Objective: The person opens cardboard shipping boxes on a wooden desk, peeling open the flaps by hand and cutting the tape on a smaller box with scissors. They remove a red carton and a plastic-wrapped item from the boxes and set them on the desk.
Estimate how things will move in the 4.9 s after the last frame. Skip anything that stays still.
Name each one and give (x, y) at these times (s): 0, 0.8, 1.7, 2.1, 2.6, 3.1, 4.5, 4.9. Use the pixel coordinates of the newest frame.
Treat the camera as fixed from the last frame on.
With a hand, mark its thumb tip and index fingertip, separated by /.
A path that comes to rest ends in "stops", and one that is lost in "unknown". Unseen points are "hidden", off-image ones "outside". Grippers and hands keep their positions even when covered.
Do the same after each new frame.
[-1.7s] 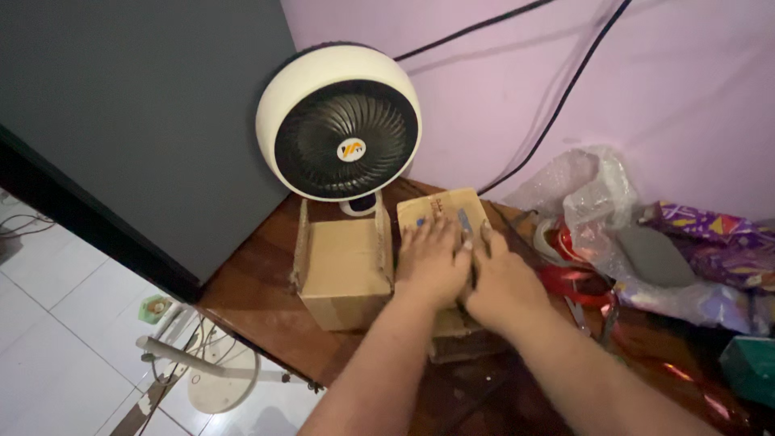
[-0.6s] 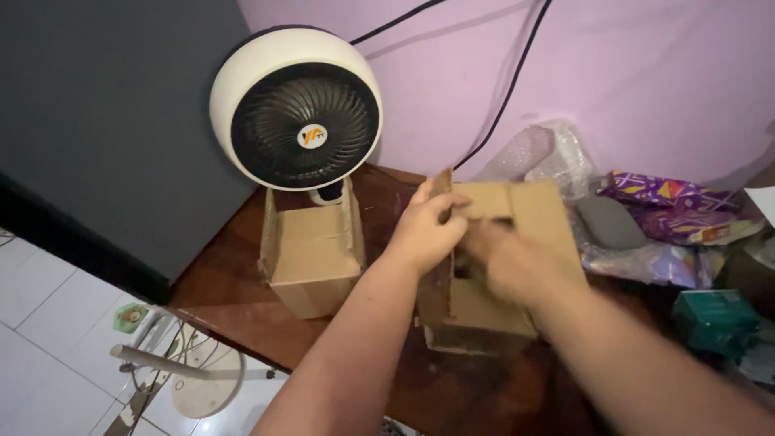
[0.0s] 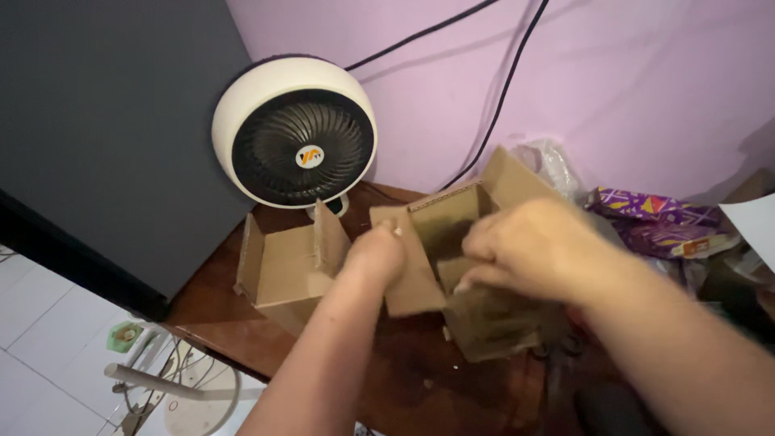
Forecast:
larger cardboard box with blue logo: (475, 264) (479, 257) (476, 255) (475, 255) (519, 289) (505, 291) (483, 308) (489, 310)
left hand: (396, 229)/(392, 225) (464, 242)/(388, 189) (475, 283)/(456, 200) (474, 284)/(454, 195) (471, 200)/(463, 204) (451, 190)/(448, 193) (444, 200)/(438, 202) (447, 198)/(444, 198)
right hand: (472, 281)/(489, 257) (510, 253)/(508, 183) (505, 272)/(519, 253) (528, 272)/(521, 262) (515, 197)/(506, 185) (478, 191)/(479, 183) (483, 232)/(483, 220) (487, 230)/(487, 223)

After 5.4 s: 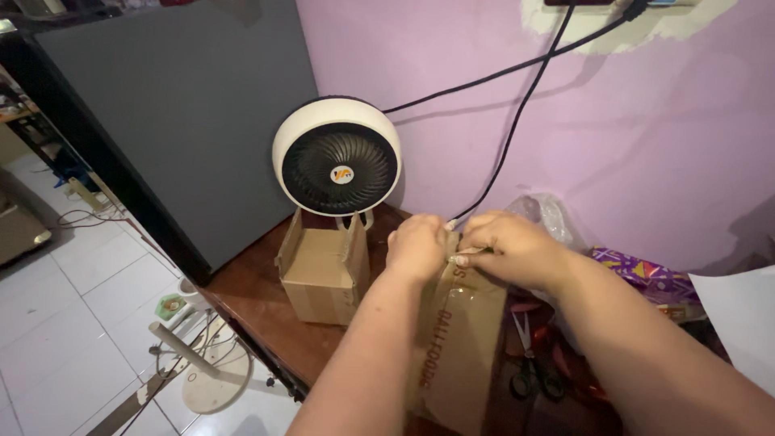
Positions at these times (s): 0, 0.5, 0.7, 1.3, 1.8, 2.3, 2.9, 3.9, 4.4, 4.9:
larger cardboard box with blue logo: (458, 329) (458, 338) (457, 345) (448, 331) (466, 314) (458, 293) (423, 271) (438, 265) stops
left hand: (446, 224)/(444, 229) (453, 280)/(432, 260) (451, 283)/(429, 260) (423, 264)/(402, 257) (442, 299)/(430, 307) (424, 275)/(427, 254) (384, 262)/(338, 258) (427, 241)/(427, 244) (436, 228)/(425, 239) (434, 226)/(425, 236)
right hand: (459, 265)/(461, 261) (471, 291)/(465, 272) (461, 327)/(458, 289) (429, 381)/(420, 337) (456, 343)/(444, 312) (435, 315)/(454, 304) (444, 244)/(455, 248) (478, 250)/(482, 237) (482, 239)/(481, 227) (478, 243)/(478, 237)

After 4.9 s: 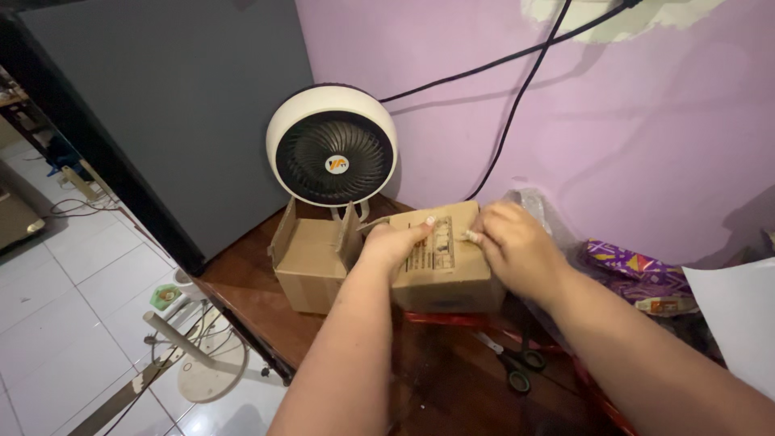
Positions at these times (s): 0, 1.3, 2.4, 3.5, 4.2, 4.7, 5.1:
larger cardboard box with blue logo: (443, 259) (481, 264) (460, 244) (473, 316) (451, 280) (446, 274) (451, 250)
left hand: (434, 220)/(424, 230) (410, 253)/(404, 220) (419, 238)/(325, 192) (393, 272)/(406, 255) (317, 202)/(344, 186) (336, 183)/(363, 183) (403, 244)/(411, 227)
right hand: (478, 238)/(478, 232) (416, 300)/(403, 293) (500, 279)/(504, 236) (546, 116)/(568, 153) (485, 184)/(482, 186) (485, 250)/(484, 239) (492, 196)/(498, 139)

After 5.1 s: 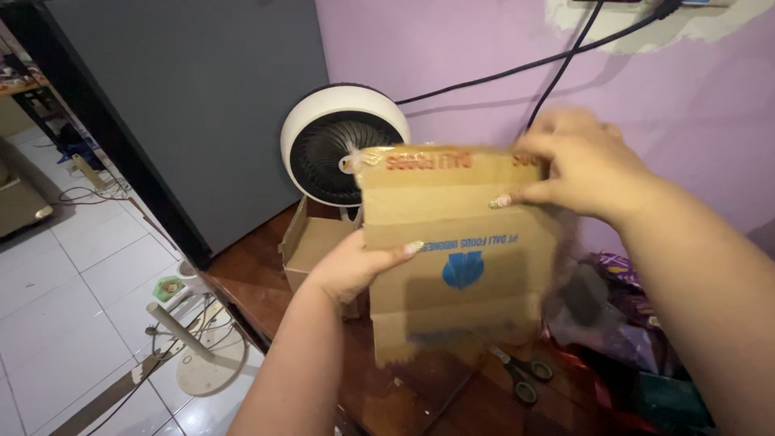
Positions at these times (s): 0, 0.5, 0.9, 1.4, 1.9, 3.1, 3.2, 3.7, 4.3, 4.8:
larger cardboard box with blue logo: (460, 254) (454, 230) (314, 210) (231, 285) (260, 299) (270, 277) stops
small cardboard box with shipping label: (317, 248) (317, 248) (323, 263) (326, 270) (339, 258) (367, 262) (372, 255) (391, 255) (390, 241) (404, 250)
left hand: (415, 246)/(421, 230) (378, 251)/(384, 228) (236, 276)/(242, 258) (191, 337)/(201, 327) (241, 326)/(232, 331) (349, 264)/(350, 255) (353, 257)/(356, 250) (386, 272)/(361, 240) (404, 283)/(404, 264) (411, 295)/(384, 234)
right hand: (503, 203)/(511, 148) (508, 163)/(542, 104) (444, 196)/(458, 170) (354, 326)/(353, 256) (412, 284)/(365, 262) (450, 232)/(454, 236) (444, 225)/(432, 249) (425, 227)/(425, 239) (446, 252)/(449, 240) (437, 277)/(451, 254)

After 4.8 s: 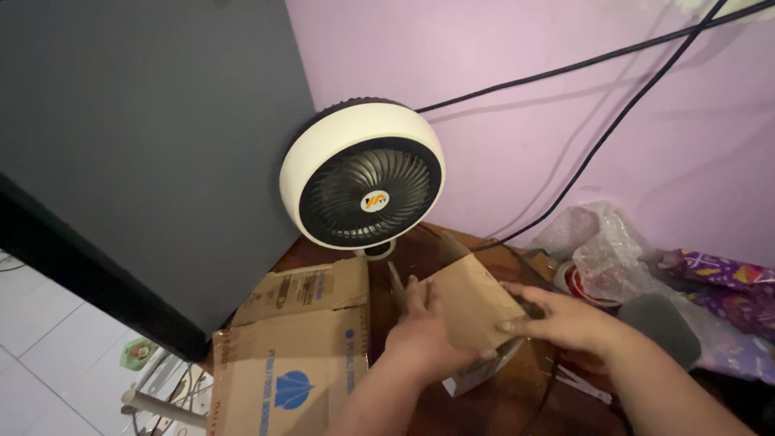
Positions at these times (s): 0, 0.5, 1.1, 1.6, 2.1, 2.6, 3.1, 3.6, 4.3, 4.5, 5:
small cardboard box with shipping label: (470, 315) (474, 322) (475, 321) (495, 308) (485, 293) (497, 330) (512, 298) (542, 313) (548, 303) (549, 304) (547, 291)
scissors with black and green handles: (584, 388) (584, 388) (584, 388) (584, 388) (584, 388) (584, 388) (584, 388) (584, 388) (611, 409) (620, 403) (685, 399)
left hand: (481, 362)/(423, 282) (481, 360)/(425, 279) (484, 356)/(427, 276) (483, 338)/(424, 274) (432, 316)/(461, 321) (452, 327)/(412, 310) (500, 265)/(476, 232) (518, 288)/(506, 259) (555, 353)/(508, 237) (552, 358)/(507, 237) (535, 268)/(511, 232)
right hand: (501, 329)/(502, 289) (503, 330)/(516, 309) (526, 354)/(528, 353) (564, 284)/(558, 290) (526, 312)/(519, 263) (532, 319)/(516, 274) (528, 253)/(521, 242) (555, 273)/(559, 257) (617, 430)/(629, 398) (620, 419)/(623, 393) (662, 400)/(676, 384)

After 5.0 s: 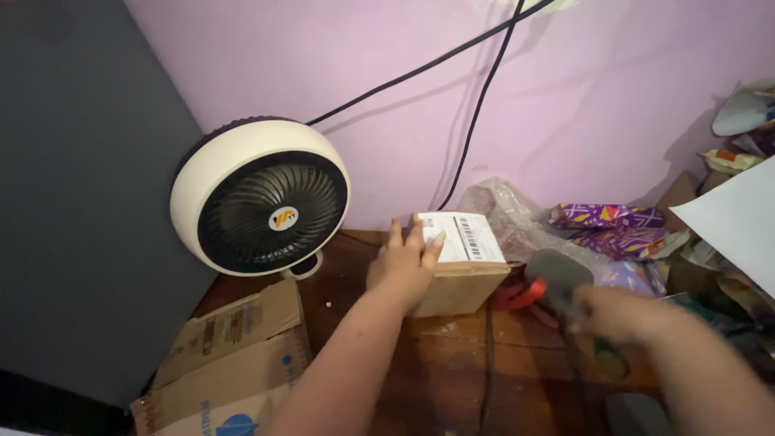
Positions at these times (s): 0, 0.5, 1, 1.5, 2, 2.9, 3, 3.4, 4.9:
small cardboard box with shipping label: (455, 263) (452, 266) (452, 266) (452, 266) (458, 267) (423, 273) (425, 272) (425, 272) (459, 264)
scissors with black and green handles: (584, 325) (587, 326) (568, 282) (530, 267) (548, 296) (502, 285) (498, 282) (496, 281) (530, 297)
left hand: (440, 245)/(415, 218) (529, 286)/(490, 253) (534, 254)/(551, 262) (508, 244)/(522, 240) (464, 313)/(422, 216) (423, 319)/(388, 231) (423, 319)/(393, 234) (420, 318)/(393, 238) (445, 238)/(409, 233)
right hand: (567, 331)/(574, 314) (573, 322)/(574, 322) (562, 261)/(545, 260) (554, 310)/(524, 262) (546, 303)/(547, 319) (521, 298)/(513, 303) (519, 297)/(509, 299) (515, 304)/(515, 298) (556, 305)/(547, 332)

